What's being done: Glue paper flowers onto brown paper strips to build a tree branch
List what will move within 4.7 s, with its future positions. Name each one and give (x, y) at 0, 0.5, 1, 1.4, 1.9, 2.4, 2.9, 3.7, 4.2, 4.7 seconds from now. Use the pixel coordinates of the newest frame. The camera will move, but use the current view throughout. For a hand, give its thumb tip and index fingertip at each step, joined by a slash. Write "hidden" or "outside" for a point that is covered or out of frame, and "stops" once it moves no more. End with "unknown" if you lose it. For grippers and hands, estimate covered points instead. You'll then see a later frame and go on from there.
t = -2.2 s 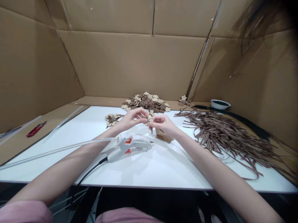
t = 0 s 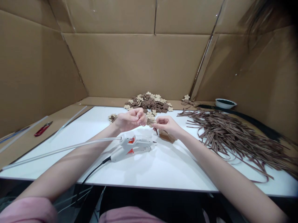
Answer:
left hand: (139, 120)/(135, 117) (139, 121)/(137, 117) (141, 121)/(138, 118) (146, 117)/(145, 114) (149, 121)/(154, 118) (148, 121)/(155, 116) (149, 122)/(157, 115) (148, 121)/(155, 114) (147, 118)/(154, 112) (147, 118)/(154, 111)
right hand: (151, 126)/(156, 128) (151, 126)/(156, 128) (151, 126)/(156, 128) (151, 125)/(155, 128) (153, 121)/(155, 120) (157, 117)/(156, 118) (159, 117)/(158, 118) (158, 116)/(160, 118) (164, 118)/(167, 126) (164, 121)/(164, 123)

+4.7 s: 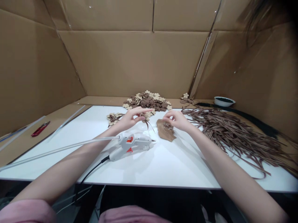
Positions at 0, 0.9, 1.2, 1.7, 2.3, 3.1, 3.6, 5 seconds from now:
paper flower branch with brown strip stems: (147, 118) (149, 116) (150, 117) (152, 119) stops
left hand: (146, 117)/(153, 110) (151, 120)/(152, 109) (151, 118)/(150, 109) (152, 120)/(149, 114) (152, 119)/(152, 118) (151, 118)/(148, 121) stops
right hand: (163, 119)/(163, 121) (159, 111)/(159, 119) (153, 120)/(153, 121) (150, 123)/(152, 126) (153, 123)/(154, 127) stops

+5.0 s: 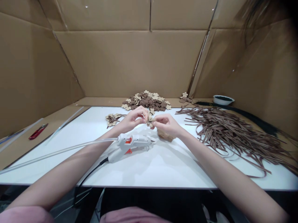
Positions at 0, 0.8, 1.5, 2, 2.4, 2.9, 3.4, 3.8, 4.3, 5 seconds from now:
right hand: (153, 125)/(152, 129) (154, 122)/(159, 127) (153, 124)/(154, 129) (152, 126)/(152, 129) (153, 128)/(153, 131) (153, 127)/(154, 131) (155, 123)/(156, 127) (155, 124)/(156, 129) (156, 123)/(157, 126) (155, 123)/(159, 127)

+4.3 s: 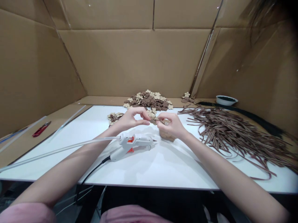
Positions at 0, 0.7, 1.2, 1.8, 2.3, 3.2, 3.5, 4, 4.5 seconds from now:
paper flower branch with brown strip stems: (155, 120) (154, 119) (160, 115) (155, 117) (148, 114) (146, 114) (149, 116) (151, 118) (153, 119)
small brown paper piece: hidden hidden (151, 123) (144, 130) stops
left hand: (151, 124)/(148, 121) (153, 120)/(151, 120) (151, 121)/(149, 122) (147, 124)/(145, 124) (145, 112)/(143, 112) (143, 110)/(141, 111) (147, 115)/(145, 115) (150, 116)/(150, 120) (153, 121)/(151, 123)
right hand: (158, 122)/(159, 126) (157, 123)/(161, 127) (162, 118)/(167, 122) (158, 121)/(160, 125) (154, 128)/(154, 129) (167, 123)/(166, 123) (165, 112)/(168, 121) (154, 119)/(154, 113) (156, 118)/(155, 119)

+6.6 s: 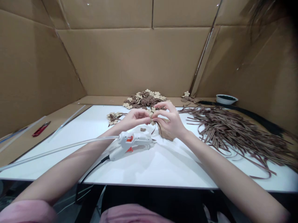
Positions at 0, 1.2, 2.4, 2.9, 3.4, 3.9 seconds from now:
right hand: (155, 117)/(153, 119) (158, 113)/(158, 115) (157, 116)/(155, 120) (158, 117)/(157, 122) (158, 116)/(158, 120) (157, 117)/(154, 119)

